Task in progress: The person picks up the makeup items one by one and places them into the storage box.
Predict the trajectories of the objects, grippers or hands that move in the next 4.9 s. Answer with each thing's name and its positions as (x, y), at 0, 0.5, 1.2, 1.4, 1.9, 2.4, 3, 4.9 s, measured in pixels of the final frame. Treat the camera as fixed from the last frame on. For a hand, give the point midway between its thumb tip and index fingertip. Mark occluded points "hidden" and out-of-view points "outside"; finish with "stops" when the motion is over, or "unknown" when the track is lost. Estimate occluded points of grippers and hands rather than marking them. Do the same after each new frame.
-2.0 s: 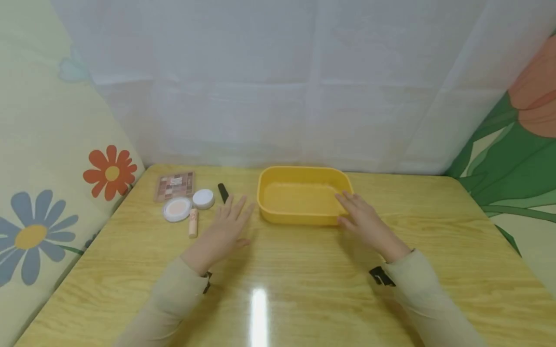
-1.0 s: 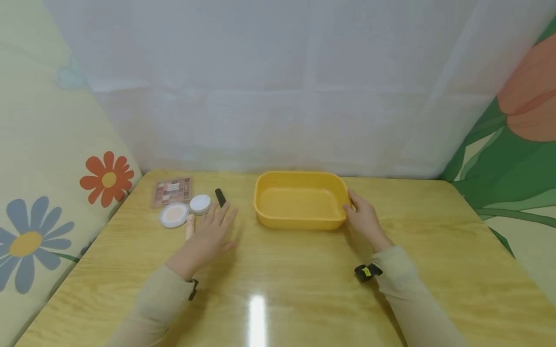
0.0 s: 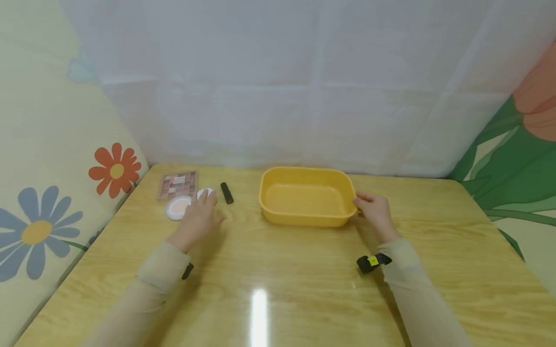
left hand: (219, 203) (203, 192) (184, 187) (179, 185) (172, 183) (173, 182) (174, 181) (170, 178)

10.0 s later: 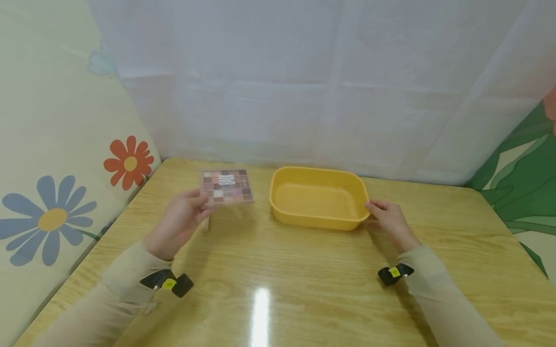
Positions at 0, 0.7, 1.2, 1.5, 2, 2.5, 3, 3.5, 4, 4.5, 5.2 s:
square eyeshadow palette: (227, 187) (239, 188) (247, 190) (253, 191) (258, 190) (267, 190) (273, 190) (280, 191) (287, 192) (291, 192) (299, 191)
left hand: (209, 190) (222, 190) (230, 191) (235, 192) (243, 190) (253, 189) (260, 189) (268, 189) (275, 189) (279, 191) (292, 190)

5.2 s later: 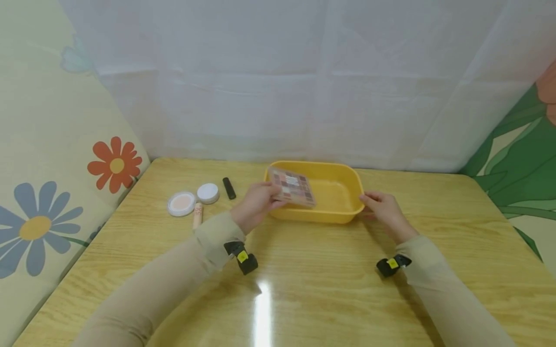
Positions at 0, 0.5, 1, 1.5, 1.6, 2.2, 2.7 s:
square eyeshadow palette: (291, 187) (293, 187) (298, 188) (304, 189) (306, 189) (313, 190) (319, 190)
left hand: (284, 186) (286, 187) (291, 187) (298, 186) (300, 186) (311, 187) (320, 186)

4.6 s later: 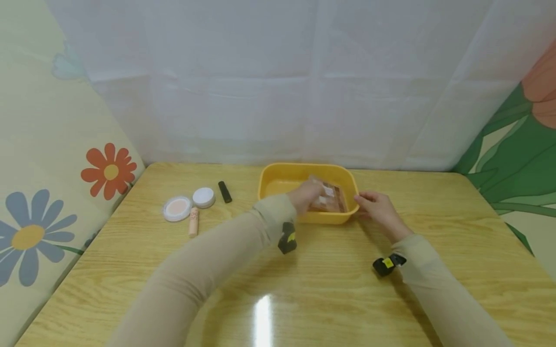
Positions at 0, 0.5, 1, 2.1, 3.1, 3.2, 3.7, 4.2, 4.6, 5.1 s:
left hand: (330, 193) (326, 198) (323, 195) (304, 187) (282, 184) (280, 185) (274, 186) (265, 187) (256, 188) (241, 187)

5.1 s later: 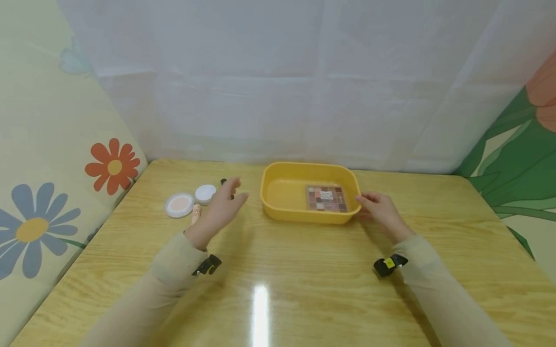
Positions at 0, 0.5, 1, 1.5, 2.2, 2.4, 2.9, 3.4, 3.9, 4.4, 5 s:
left hand: (244, 185) (225, 185) (206, 183) (198, 186) (195, 197) (193, 197) (188, 205) (183, 205) stops

